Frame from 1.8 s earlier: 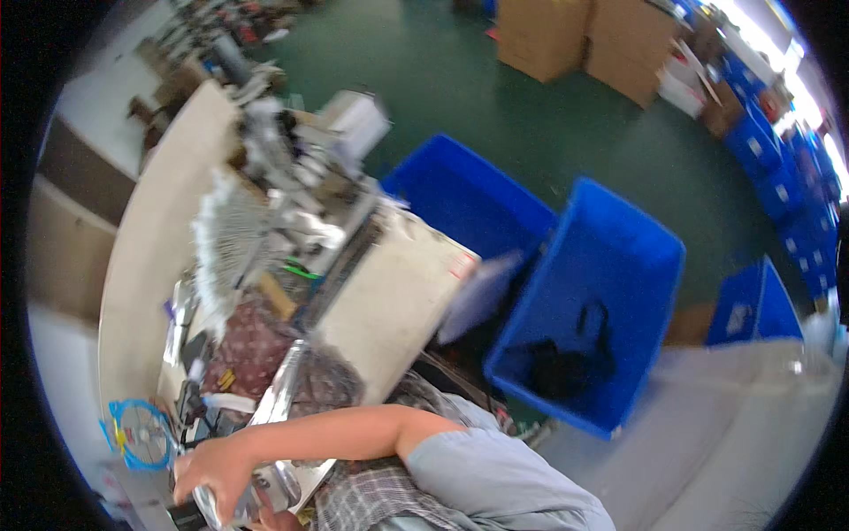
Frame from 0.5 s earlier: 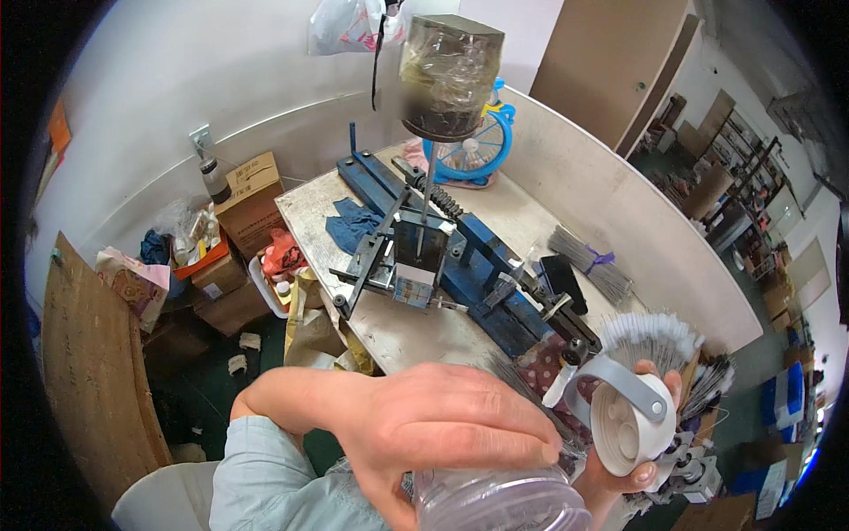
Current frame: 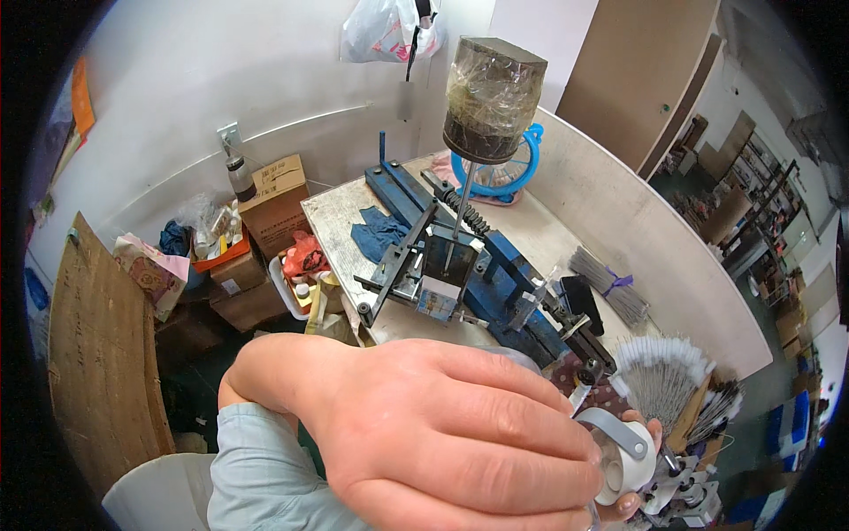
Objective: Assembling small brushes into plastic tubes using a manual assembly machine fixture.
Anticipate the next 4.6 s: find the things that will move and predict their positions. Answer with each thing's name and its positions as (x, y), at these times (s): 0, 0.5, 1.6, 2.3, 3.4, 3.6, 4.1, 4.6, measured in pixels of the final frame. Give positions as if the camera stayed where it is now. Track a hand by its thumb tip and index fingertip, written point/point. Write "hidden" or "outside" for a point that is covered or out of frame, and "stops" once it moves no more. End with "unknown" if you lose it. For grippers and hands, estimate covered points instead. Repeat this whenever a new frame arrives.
clear plastic water bottle: (515, 361) (505, 354) (475, 488) (409, 454) (302, 227) (312, 210) (306, 199) (356, 202)
white bottle lid with grey strap: (624, 454) (611, 452) (621, 445) (443, 438) (301, 193) (314, 180) (305, 175) (352, 178)
left hand: (524, 501)/(543, 502) outside/(539, 530) (432, 486)/(487, 453) (417, 475)/(453, 419) (312, 250)/(283, 220) (321, 225)/(294, 201) (337, 215)/(312, 196) (297, 332)/(292, 319)
right hand: (641, 492)/(661, 422) (607, 494)/(626, 419) (626, 512)/(656, 406) (430, 473)/(441, 404) (447, 442)/(450, 414) (488, 439)/(490, 426) (482, 444)/(483, 433) (559, 420)/(560, 414)

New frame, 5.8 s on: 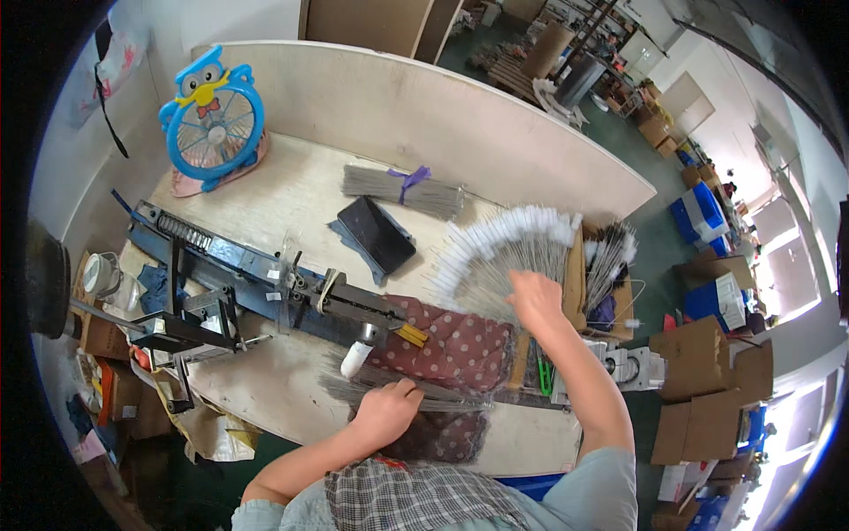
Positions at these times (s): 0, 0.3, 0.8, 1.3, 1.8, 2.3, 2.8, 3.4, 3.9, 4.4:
white-wrapped machine lever handle: (356, 358) (356, 358) (356, 358) (356, 358) (356, 358) (356, 358) (356, 358) (356, 358) (302, 337) (399, 371)
thin wire brush with white bristles: hidden hidden hidden hidden hidden hidden (505, 333) (464, 354) (452, 344) (438, 332)
left hand: (415, 404)/(415, 396) (413, 402)/(414, 396) (413, 410)/(410, 398) (408, 407)/(413, 385) (407, 406)/(409, 387) (413, 416)/(415, 401) (485, 375)/(495, 366) (489, 350)/(494, 346) (307, 338)/(351, 359) (401, 354)/(400, 350)
right hand: (504, 296)/(511, 295) (471, 398)/(480, 397) (467, 408)/(470, 396) (445, 412)/(454, 394) (447, 405)/(462, 400) (460, 402)/(462, 396) (550, 335)/(545, 329) (514, 359)/(511, 350) (404, 327)/(407, 322) (437, 341)/(436, 329)

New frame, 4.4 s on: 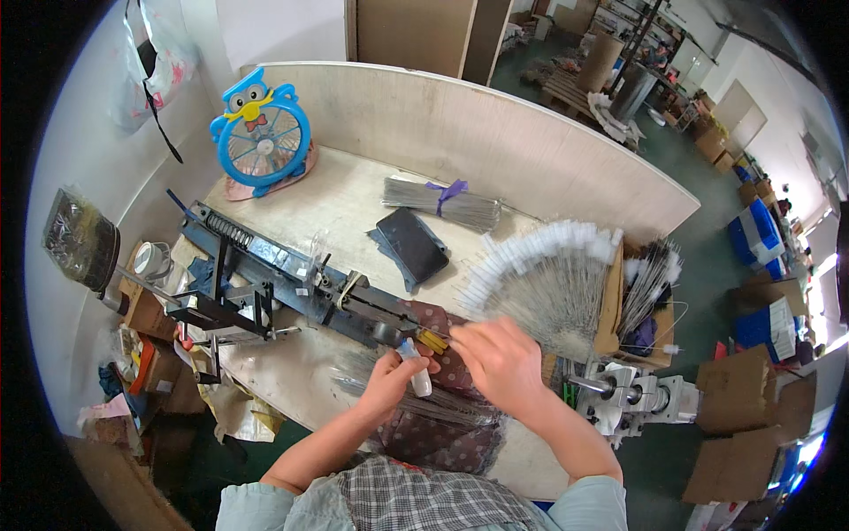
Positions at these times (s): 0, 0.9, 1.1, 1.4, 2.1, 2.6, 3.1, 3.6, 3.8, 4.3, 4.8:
small yellow bristle clamp: (431, 341) (448, 376) (474, 353) (492, 353) (443, 334) (448, 336) (438, 332) (443, 333) (445, 332) (446, 344) (435, 351)
thin wire brush with white bristles: (458, 341) (478, 341) hidden hidden hidden hidden hidden hidden hidden (467, 349) (489, 352)
small tuft of white bristles: hidden hidden hidden (477, 353) (436, 333) (438, 331) (435, 332) (444, 338) (444, 336) (450, 339) (458, 341)
left hand: (424, 360)/(426, 356) (278, 337)/(285, 341) (340, 358)/(345, 360) (468, 356)/(475, 358) (430, 339)/(441, 346) (420, 332)/(440, 335) (434, 338)/(440, 336) (434, 337)/(437, 344) (437, 340)/(442, 339) (392, 331)/(436, 334) (244, 359)/(259, 358)
right hand: (456, 350)/(456, 338) (463, 379)/(460, 365) (491, 360)/(490, 345) (500, 360)/(500, 345) (454, 333)/(454, 327) (447, 344)/(452, 322) (454, 349)/(452, 332) (455, 349)/(458, 330) (457, 352)/(462, 334) (477, 361)/(480, 352) (473, 430)/(484, 428)

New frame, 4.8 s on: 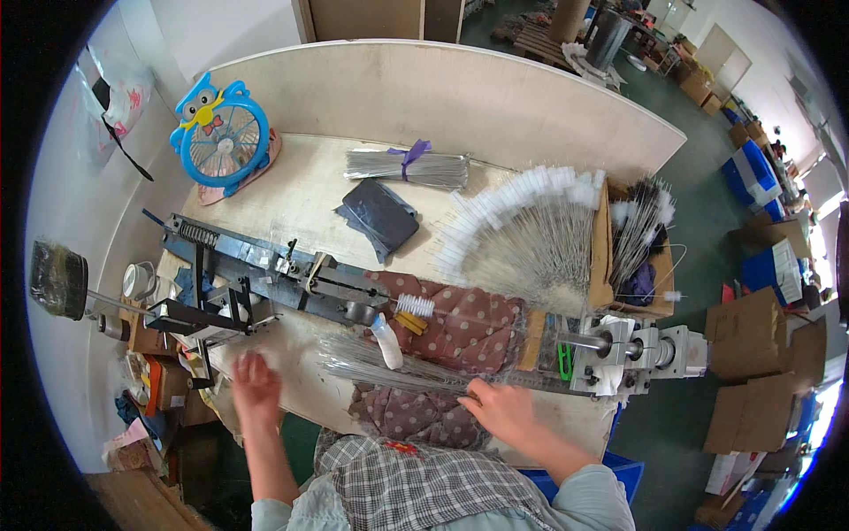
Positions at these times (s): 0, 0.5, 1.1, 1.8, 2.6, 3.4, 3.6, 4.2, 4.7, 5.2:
small yellow bristle clamp: (410, 323) (410, 323) (410, 323) (410, 323) (410, 323) (410, 323) (410, 323) (416, 336) (421, 345) (458, 311)
white-wrapped machine lever handle: (389, 344) (389, 344) (389, 344) (389, 344) (389, 344) (353, 338) (394, 348) (379, 342) (370, 342) (370, 342)
thin wire brush with white bristles: (454, 316) (454, 316) (454, 316) (464, 283) hidden hidden hidden hidden hidden hidden
thin wire brush with white bristles: hidden hidden (474, 393) (488, 310) (502, 311) (427, 304) (433, 306) (450, 312) (450, 312) hidden
left hand: (234, 360)/(247, 356) (252, 362)/(267, 359) (356, 365)/(388, 390) (480, 303)/(482, 291) (472, 296)/(496, 297) (349, 312)/(378, 331) (398, 336)/(384, 351) (378, 337)/(368, 330) (259, 331)/(267, 334) (435, 325)/(443, 328)
right hand: (465, 401)/(476, 397) (489, 410)/(487, 398) (529, 388)/(525, 374) (538, 339)/(537, 330) (542, 326)/(543, 318) (392, 303)/(395, 299) (397, 305)/(399, 301) (415, 339)/(419, 325) (431, 349)/(434, 337) (473, 314)/(472, 300)

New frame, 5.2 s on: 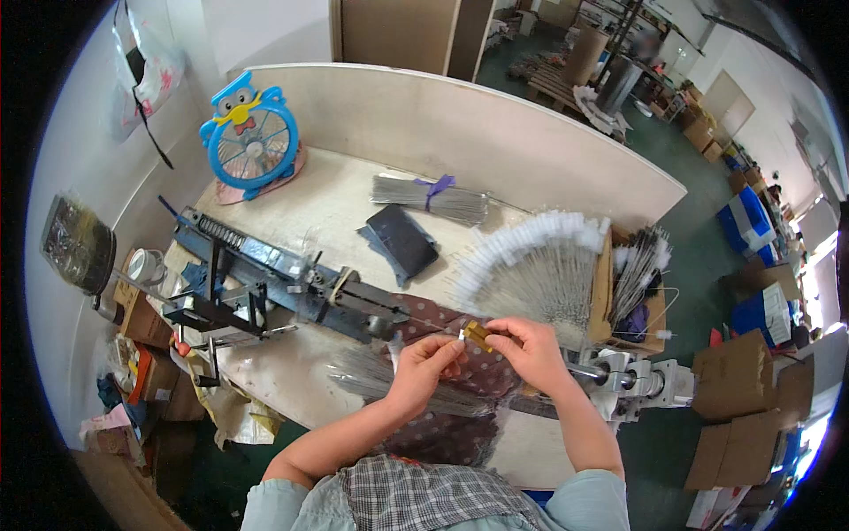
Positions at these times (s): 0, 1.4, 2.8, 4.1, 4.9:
small yellow bristle clamp: (479, 336) (434, 320) (440, 324) (434, 347) (434, 347)
thin wire brush with white bristles: (473, 339) (473, 339) (473, 339) (473, 339) (506, 373)
small tuft of white bristles: (462, 336) (429, 318) (444, 325) (447, 332) (460, 379)
left hand: (455, 347)/(461, 351) (421, 326)/(430, 333) (417, 323)/(432, 327) (220, 359)/(231, 361) (439, 400)/(454, 417)
right hand: (492, 340)/(491, 327) (443, 335)/(442, 316) (454, 340)/(460, 319) (492, 401)/(492, 397) (587, 387)/(583, 367)

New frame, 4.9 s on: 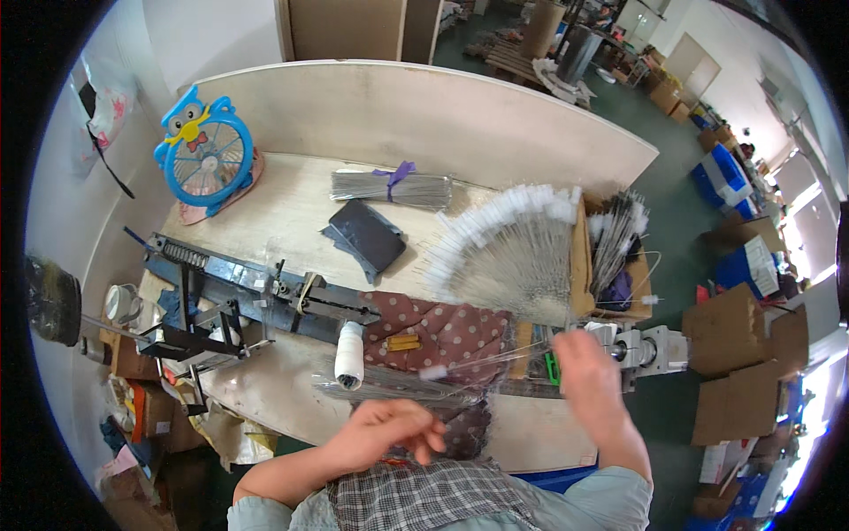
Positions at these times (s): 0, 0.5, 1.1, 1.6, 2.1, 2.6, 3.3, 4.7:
small yellow bristle clamp: (402, 342) (402, 342) (402, 342) (402, 342) (401, 350) (411, 358) (425, 323) (398, 318)
white-wrapped machine lever handle: (349, 357) (349, 357) (340, 356) (383, 366) (373, 361) (373, 361) hidden hidden
thin wire brush with white bristles: (475, 362) (431, 311) hidden hidden hidden hidden hidden hidden
thin wire brush with white bristles: (497, 377) (512, 320) (478, 335) (411, 322) (432, 328) (432, 328) hidden hidden
small tuft of white bristles: (432, 373) (413, 311) hidden hidden hidden hidden hidden hidden
left hand: (411, 400)/(431, 414) (488, 323)/(488, 318) (327, 353)/(343, 357) (384, 349)/(380, 356) (311, 350)/(310, 345) (263, 358)/(270, 360) (395, 328)/(403, 329) (390, 327)/(393, 322)
right hand: (565, 362)/(557, 342) (528, 323)/(526, 315) (379, 325)/(382, 319) (401, 331)/(399, 318) (405, 351)/(406, 344) (434, 353)/(426, 340) (440, 329)/(439, 315) (410, 334)/(406, 318)

